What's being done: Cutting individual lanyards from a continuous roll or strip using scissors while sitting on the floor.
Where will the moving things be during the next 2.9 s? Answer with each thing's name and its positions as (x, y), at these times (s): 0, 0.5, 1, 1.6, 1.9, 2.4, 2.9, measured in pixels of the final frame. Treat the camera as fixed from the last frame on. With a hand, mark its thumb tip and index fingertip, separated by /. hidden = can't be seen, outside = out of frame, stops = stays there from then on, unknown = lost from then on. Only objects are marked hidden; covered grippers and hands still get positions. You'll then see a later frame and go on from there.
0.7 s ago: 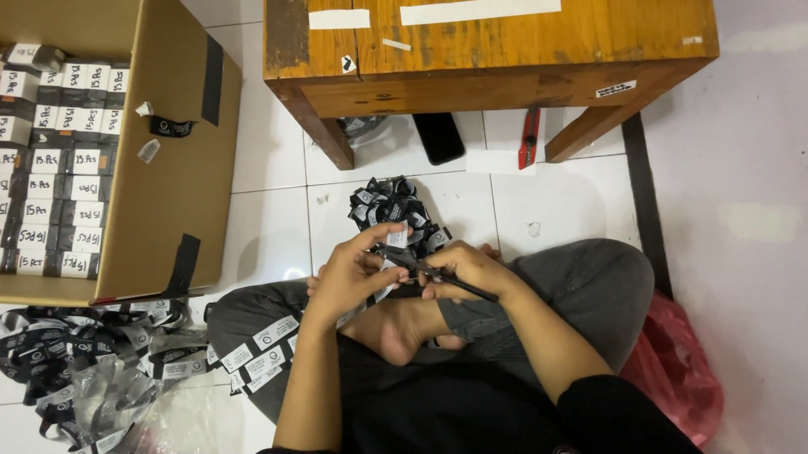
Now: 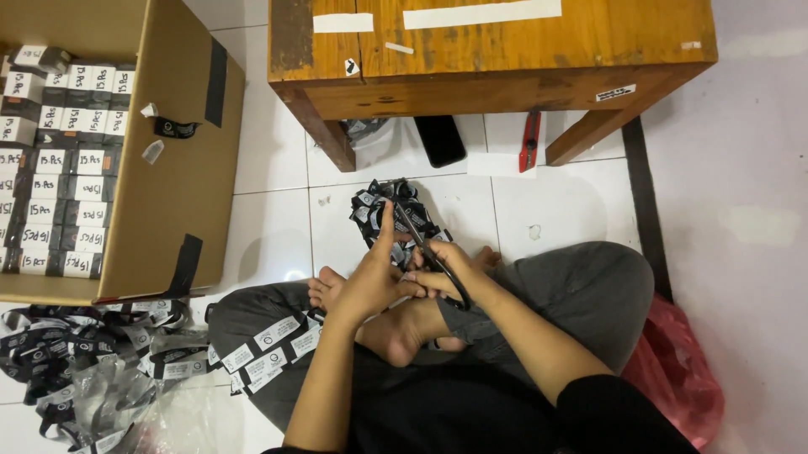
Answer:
black scissors: (429, 255) (461, 231) (455, 267) (426, 272) (426, 272) (437, 256) (432, 249)
black and white printed lanyard strip: (401, 275) (418, 268) (366, 259) (374, 268) (378, 271) (293, 342) (406, 272)
left hand: (418, 292)/(383, 202) (403, 299)/(422, 253) (379, 266)/(378, 222) (390, 270)/(389, 226) (396, 271)/(395, 227) (377, 290)/(362, 214) (416, 292)/(390, 207)
right hand: (410, 277)/(417, 265) (439, 243)/(449, 236) (433, 300)/(427, 268) (412, 302)/(428, 291) (411, 293)/(425, 289) (421, 289)/(420, 269) (413, 270)/(422, 261)

